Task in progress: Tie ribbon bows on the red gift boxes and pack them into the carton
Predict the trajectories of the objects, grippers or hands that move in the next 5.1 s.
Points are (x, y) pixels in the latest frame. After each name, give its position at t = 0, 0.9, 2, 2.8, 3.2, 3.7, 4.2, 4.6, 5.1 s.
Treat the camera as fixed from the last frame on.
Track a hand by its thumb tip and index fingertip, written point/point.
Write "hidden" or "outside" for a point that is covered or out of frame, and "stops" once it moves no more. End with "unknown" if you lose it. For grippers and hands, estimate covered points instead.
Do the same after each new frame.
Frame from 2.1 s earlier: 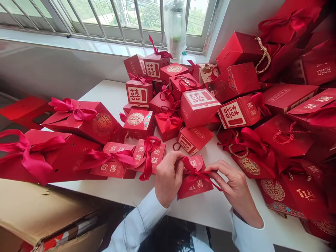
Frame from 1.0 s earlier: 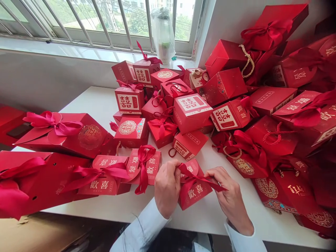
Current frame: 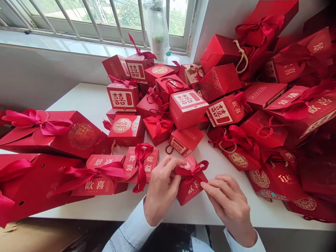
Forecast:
left hand: (175, 173)/(188, 166) (177, 164)/(187, 157) (179, 175)/(177, 165) (177, 201)/(170, 214) (183, 193)/(173, 209) (176, 204)/(167, 219) (183, 170)/(176, 163) (184, 169)/(178, 181) (185, 171)/(179, 181)
right hand: (212, 187)/(202, 185) (207, 194)/(202, 188) (194, 176)/(190, 173) (194, 175)/(191, 172) (195, 176)/(190, 173) (193, 175)/(190, 173) (210, 168)/(208, 157) (200, 167)/(202, 169) (200, 169)/(197, 163)

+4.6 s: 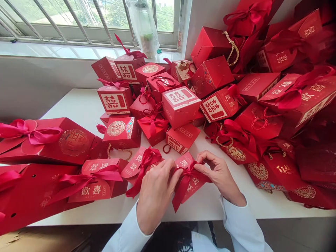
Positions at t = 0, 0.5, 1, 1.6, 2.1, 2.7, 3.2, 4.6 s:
small red gift box with ribbon bow: (188, 176) (187, 175) (186, 175) (185, 175) (186, 177) (186, 178) (184, 179) (189, 186)
left hand: (179, 168)/(173, 180) (180, 170)/(174, 180) (179, 169)/(173, 181) (177, 169)/(172, 180) (182, 173)/(178, 161) (185, 191)/(191, 185) (188, 199)/(197, 193) (191, 162)/(189, 154)
right hand: (195, 164)/(198, 166) (195, 166)/(192, 161) (198, 169)/(197, 173) (201, 169)/(201, 174) (199, 167)/(197, 162) (192, 156)/(193, 159) (187, 155)/(187, 159) (202, 178)/(199, 174)

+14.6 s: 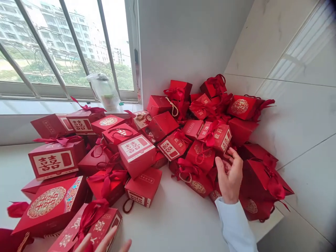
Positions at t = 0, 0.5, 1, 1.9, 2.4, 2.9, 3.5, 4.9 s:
small red gift box with ribbon bow: (216, 137) (218, 133) (177, 228) (158, 245) stops
right hand: (219, 157)/(231, 147) (213, 140)/(236, 119) outside/(195, 200) (170, 247)/(167, 240) (170, 251)/(169, 251) (169, 246)/outside (164, 248)/outside (173, 248)/outside

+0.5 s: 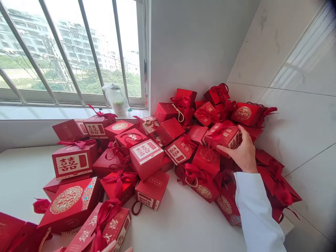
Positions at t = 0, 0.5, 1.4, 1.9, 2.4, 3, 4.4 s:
small red gift box with ribbon bow: (222, 137) (185, 229) (167, 245) stops
right hand: (218, 145)/(239, 125) outside/(203, 201) (179, 246)/(177, 238) (180, 250)/(179, 250) (179, 245)/outside (175, 246)/outside (182, 247)/outside

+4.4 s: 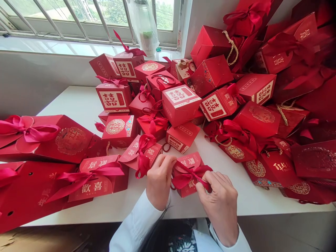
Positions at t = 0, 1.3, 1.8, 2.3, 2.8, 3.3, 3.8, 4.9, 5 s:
left hand: (173, 161)/(177, 162) (191, 172)/(197, 174) (190, 172)/(195, 174) (180, 185)/(181, 175) (191, 176)/(196, 175) (174, 166)/(179, 163) (190, 172)/(195, 176) (191, 171)/(196, 173) (190, 171)/(195, 173)
right hand: (205, 180)/(206, 192) (206, 185)/(205, 192) (206, 185)/(207, 191) (223, 171)/(219, 167) (214, 173)/(213, 165) (206, 184)/(206, 184) (204, 185)/(204, 190) (204, 160)/(205, 162) (205, 157)/(206, 160)

